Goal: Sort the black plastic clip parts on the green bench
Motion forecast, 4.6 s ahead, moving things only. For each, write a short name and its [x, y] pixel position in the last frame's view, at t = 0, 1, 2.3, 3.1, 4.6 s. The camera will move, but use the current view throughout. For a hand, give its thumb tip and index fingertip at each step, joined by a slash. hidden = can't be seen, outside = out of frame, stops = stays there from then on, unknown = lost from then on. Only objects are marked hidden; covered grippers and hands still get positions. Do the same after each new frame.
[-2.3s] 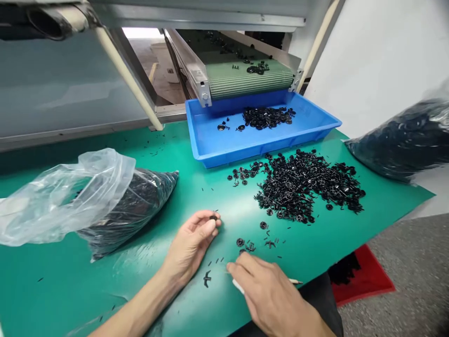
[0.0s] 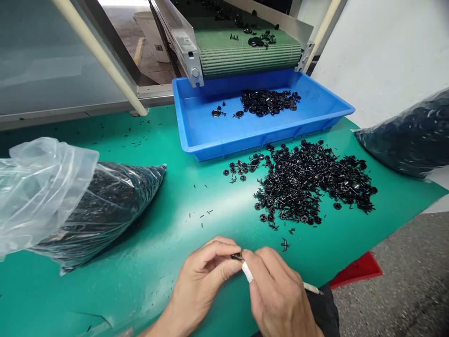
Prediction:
cream-handled trimming knife: [310, 287] hidden [338, 298] [260, 240] hidden
left hand: [241, 260]/[244, 258] [242, 257]/[243, 249] [254, 237]/[254, 230] [257, 241]/[255, 241] [260, 245]/[260, 239]
right hand: [257, 264]/[241, 259] [275, 242]/[262, 239] [281, 256]/[259, 242] [279, 253]/[268, 261] [280, 246]/[262, 241]

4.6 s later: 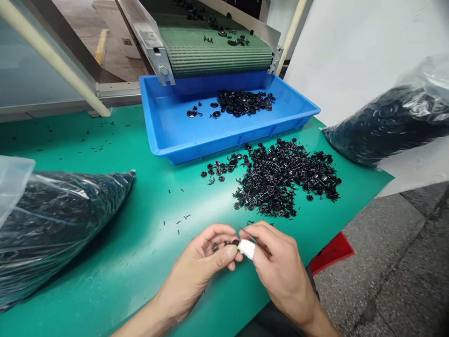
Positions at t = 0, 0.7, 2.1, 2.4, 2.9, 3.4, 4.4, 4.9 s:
cream-handled trimming knife: hidden [239, 245] hidden [320, 292] [309, 292] hidden hidden [304, 280]
round black plastic clip: hidden hidden [235, 243] [234, 245] [234, 249] [224, 241] hidden hidden
left hand: [237, 246]/[238, 239] [235, 245]/[233, 237] [237, 249]/[236, 240] [238, 250]/[236, 245] [238, 252]/[235, 247] [229, 241]/[230, 240] [225, 240]/[228, 235] [220, 238]/[229, 239]
right hand: [257, 244]/[239, 241] [257, 256]/[238, 245] [267, 257]/[243, 235] [260, 259]/[244, 247] [252, 258]/[239, 253] [267, 239]/[255, 243] [259, 252]/[235, 231] [248, 257]/[230, 246]

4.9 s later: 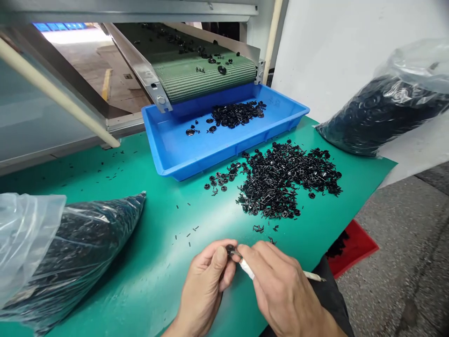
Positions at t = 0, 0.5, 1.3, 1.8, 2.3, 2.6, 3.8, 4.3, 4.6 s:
cream-handled trimming knife: [311, 276] [314, 276] [314, 290] [322, 249] [314, 245] [308, 242] [317, 271] [323, 276] [318, 288]
round black plastic clip: hidden hidden hidden hidden [250, 219] [249, 220] [239, 247] stops
left hand: [227, 244]/[236, 245] [231, 247]/[237, 245] [237, 250]/[236, 250] [230, 242]/[237, 255] [233, 240]/[241, 253] [231, 242]/[237, 243] [236, 245]/[240, 242] [236, 246]/[238, 243] [241, 248]/[238, 245]
right hand: [255, 259]/[238, 251] [258, 259]/[241, 249] [258, 261]/[245, 266] [270, 217]/[260, 216] [261, 224]/[257, 231] [256, 222]/[249, 221] [261, 255]/[245, 244] [265, 259]/[246, 242] [258, 260]/[243, 244]

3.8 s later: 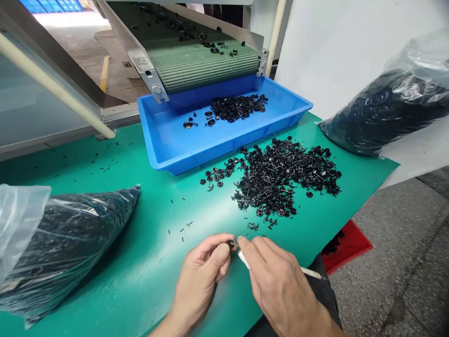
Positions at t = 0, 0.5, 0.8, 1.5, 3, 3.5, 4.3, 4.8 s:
cream-handled trimming knife: [309, 272] [315, 277] [309, 288] [329, 262] [312, 288] [304, 238] [301, 248] [299, 253]
round black plastic clip: hidden hidden hidden [261, 211] [234, 248] [222, 242] hidden hidden
round black plastic clip: hidden hidden hidden hidden hidden hidden [261, 291] [265, 266]
left hand: [228, 243]/[233, 239] [229, 243]/[231, 240] [234, 246]/[232, 242] [232, 239]/[233, 246] [232, 246]/[235, 242] [220, 233]/[226, 237] [214, 226]/[224, 230] [217, 227]/[225, 231]
right hand: [253, 253]/[238, 242] [257, 257]/[239, 240] [250, 259]/[236, 242] [272, 220]/[261, 216] [255, 257]/[244, 269] [254, 213]/[245, 208] [253, 248]/[242, 243] [245, 242]/[245, 248]

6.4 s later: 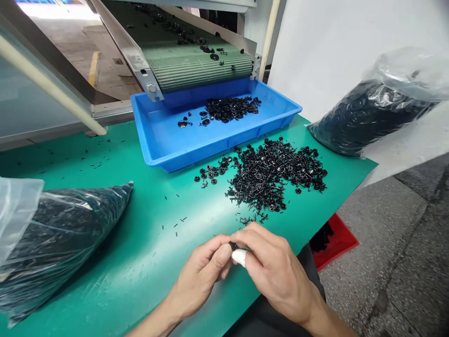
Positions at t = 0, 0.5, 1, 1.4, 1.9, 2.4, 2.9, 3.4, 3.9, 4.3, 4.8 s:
cream-handled trimming knife: hidden hidden hidden [300, 264] [300, 260] [294, 241] [290, 226] hidden hidden hidden [298, 263]
round black plastic clip: [233, 246] [227, 235] [229, 235] [229, 234] [230, 237] [224, 232] hidden hidden hidden hidden hidden
round black plastic clip: hidden hidden hidden hidden hidden hidden hidden [235, 227] [224, 233] [221, 235] [219, 231]
left hand: [232, 244]/[237, 262] [227, 236]/[236, 245] [230, 234]/[236, 244] [228, 235]/[235, 231] [229, 238]/[235, 233] [224, 231]/[229, 232] [213, 222]/[218, 244] [219, 221]/[227, 228] [225, 233]/[227, 233] [224, 236]/[226, 231] [219, 228]/[225, 229]
right hand: [250, 249]/[225, 245] [253, 246]/[232, 235] [254, 246]/[229, 233] [251, 246]/[236, 238] [249, 245]/[235, 248] [255, 234]/[245, 239] [250, 203]/[240, 204] [246, 225]/[235, 229] [245, 227]/[230, 221] [251, 243]/[234, 243] [255, 243]/[237, 244]

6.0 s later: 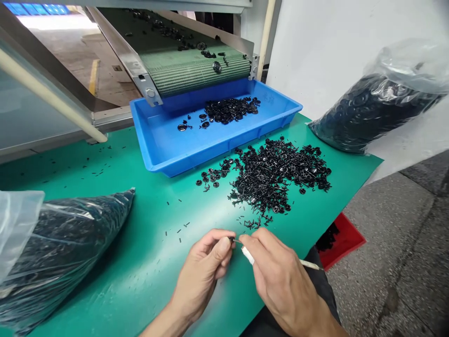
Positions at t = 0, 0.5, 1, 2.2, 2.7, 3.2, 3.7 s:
cream-handled trimming knife: [308, 264] [308, 272] [305, 281] hidden hidden [306, 268] [308, 281]
right hand: [256, 250]/[239, 243] [253, 253]/[238, 242] [251, 253]/[237, 253] [269, 211]/[258, 215] [254, 242]/[231, 234] [251, 245]/[236, 237] [251, 248]/[239, 254]

